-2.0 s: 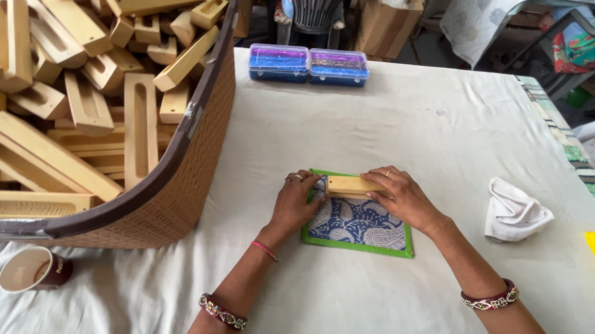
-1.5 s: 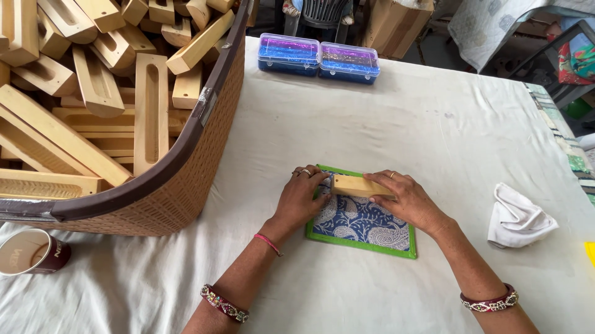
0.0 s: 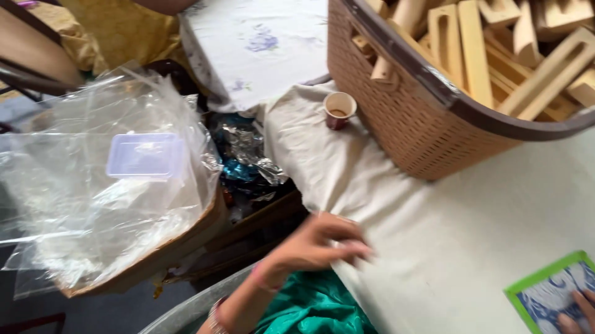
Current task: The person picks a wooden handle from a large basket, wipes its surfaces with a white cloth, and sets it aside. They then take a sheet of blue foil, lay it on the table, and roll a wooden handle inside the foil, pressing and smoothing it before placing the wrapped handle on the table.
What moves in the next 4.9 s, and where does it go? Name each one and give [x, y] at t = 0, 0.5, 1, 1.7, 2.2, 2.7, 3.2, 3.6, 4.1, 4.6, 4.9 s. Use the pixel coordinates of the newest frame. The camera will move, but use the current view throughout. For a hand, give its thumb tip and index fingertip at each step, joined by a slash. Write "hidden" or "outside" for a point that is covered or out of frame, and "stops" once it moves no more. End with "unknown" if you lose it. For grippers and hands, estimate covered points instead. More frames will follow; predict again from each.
blue and silver foil sheet: [251, 160] [230, 169] [234, 212] [251, 214] [262, 191] [293, 161] [316, 168] [412, 231] [519, 308] [593, 302] [591, 290]
left hand: [363, 250]/[369, 253] [258, 194]/[258, 180] [216, 199]/[218, 189] [287, 243]/[288, 235] [227, 208]/[224, 193] [271, 171]/[246, 144] [273, 197]/[265, 185] [251, 203]/[248, 198] [388, 209]/[405, 190] [554, 300]/[581, 246] [553, 288]/[573, 234]

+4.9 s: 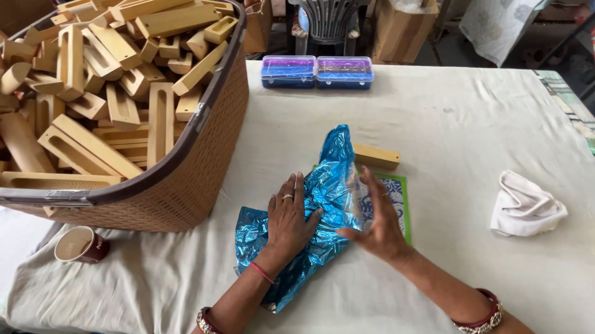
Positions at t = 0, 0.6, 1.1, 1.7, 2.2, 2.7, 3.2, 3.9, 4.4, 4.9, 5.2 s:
blue and silver foil sheet: [305, 218] [339, 219] [316, 214] [318, 213] [344, 232] [363, 256] [368, 233] [365, 238] [372, 241] [370, 239] [354, 247]
left hand: [321, 211]/[299, 173] [307, 185]/[314, 182] [283, 180]/[291, 184] [258, 173]/[263, 176] [268, 182]/[277, 176] [273, 174]/[278, 187] [317, 271]/[326, 190] [291, 185]/[300, 195] [305, 265]/[327, 215] [304, 229]/[321, 212] [281, 189]/[285, 184]
right hand: [340, 225]/[368, 167] [374, 186]/[372, 179] [362, 198]/[364, 176] [368, 195]/[374, 176] [385, 185]/[391, 179] [378, 189]/[379, 178] [385, 186]/[384, 174] [400, 217]/[398, 206] [400, 238]/[395, 228] [380, 197]/[373, 189] [379, 196]/[370, 189]

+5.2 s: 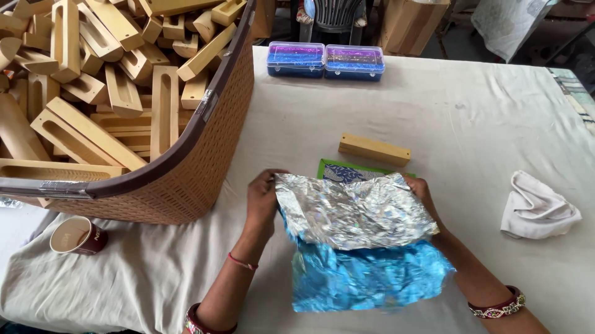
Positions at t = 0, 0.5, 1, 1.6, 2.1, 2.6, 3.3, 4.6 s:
blue and silver foil sheet: [363, 243] [371, 257] [346, 260] [338, 261] [351, 258] [364, 264] [350, 262] hidden
left hand: [289, 183]/[294, 179] [268, 189]/[276, 189] [285, 188]/[294, 182] [297, 184]/[302, 188] [293, 185]/[300, 192] [308, 199]/[317, 200] [295, 186]/[301, 198] [356, 302]/[385, 278]
right hand: [388, 192]/[379, 185] [411, 213]/[410, 194] [411, 232]/[407, 200] [392, 208]/[390, 200] [394, 191]/[385, 176] [385, 194]/[400, 199] [378, 206]/[408, 224] [405, 200]/[397, 201]

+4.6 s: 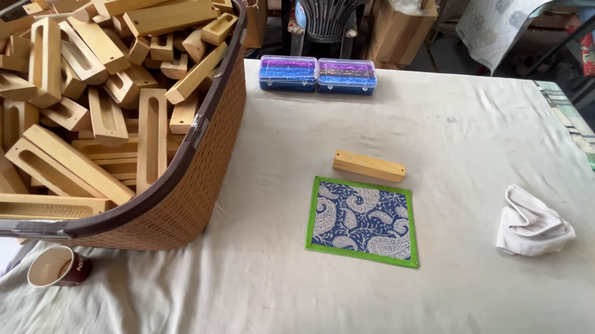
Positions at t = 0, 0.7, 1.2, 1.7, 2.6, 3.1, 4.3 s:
blue and silver foil sheet: hidden [341, 253] [353, 265] [366, 272] [409, 293] [379, 275] [357, 235]
left hand: outside/[384, 320] [323, 183]/[316, 186] [327, 194]/[331, 189] [337, 200]/[335, 172] [364, 215]/[386, 228] [354, 209]/[355, 210] [313, 175]/[311, 195]
right hand: [397, 222]/[389, 222] [392, 244]/[405, 223] [355, 257]/[358, 250] [350, 250]/[360, 215] [403, 233]/[392, 226] [383, 231]/[382, 207] [402, 205]/[403, 198]

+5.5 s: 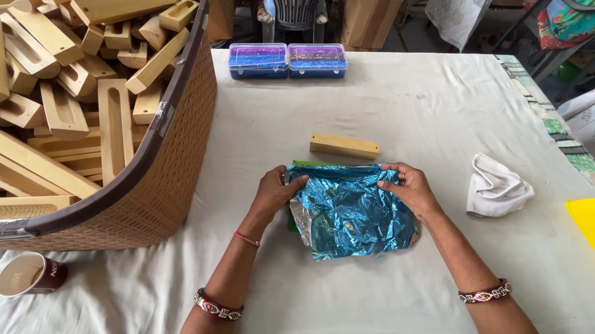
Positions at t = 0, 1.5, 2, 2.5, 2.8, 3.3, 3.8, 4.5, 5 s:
blue and silver foil sheet: [351, 210] [343, 214] [337, 212] [332, 214] [331, 217] [330, 210] [330, 212] [342, 212] [315, 217]
left hand: [306, 175]/[297, 178] [316, 215]/[299, 183] [373, 208]/[372, 177] [354, 211]/[345, 179] [347, 212]/[332, 171] [344, 210]/[329, 171] [292, 204]/[279, 173] [319, 186]/[305, 180] [270, 224]/[270, 233]
right hand: [379, 184]/[378, 168] [368, 183]/[369, 170] [367, 185]/[366, 171] [360, 191]/[358, 173] [343, 206]/[347, 176] [335, 199]/[337, 169] [326, 211]/[333, 176] [327, 213]/[335, 181] [306, 214]/[298, 181]

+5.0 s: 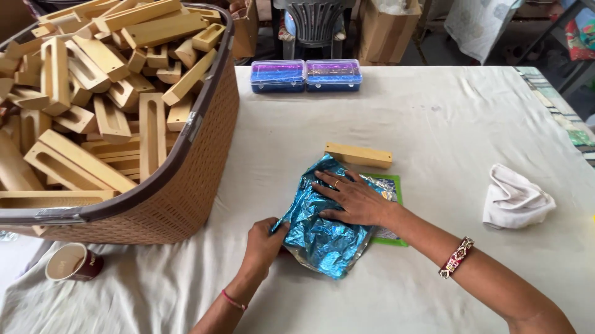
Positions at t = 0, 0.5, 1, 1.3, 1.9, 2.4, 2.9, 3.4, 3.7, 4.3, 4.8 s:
blue and silver foil sheet: [330, 218] [329, 215] [335, 214] [333, 208] [336, 205] [350, 216] stops
left hand: [288, 223]/[288, 232] [331, 188]/[338, 173] [324, 184]/[327, 168] [329, 189]/[331, 170] [328, 188]/[328, 169] [340, 200]/[332, 176] [335, 201]/[326, 172] [315, 174]/[308, 156] [349, 194]/[344, 172] [347, 196]/[336, 172] [347, 200]/[336, 173]
right hand: [322, 215]/[314, 183] [324, 216]/[315, 190] [332, 216]/[331, 193] [319, 272]/[312, 232] [345, 253]/[338, 245] [373, 260]/[373, 242] [334, 200]/[337, 177] [329, 205]/[337, 176] [339, 211]/[338, 181] [368, 262]/[365, 215] [372, 156]/[373, 137]

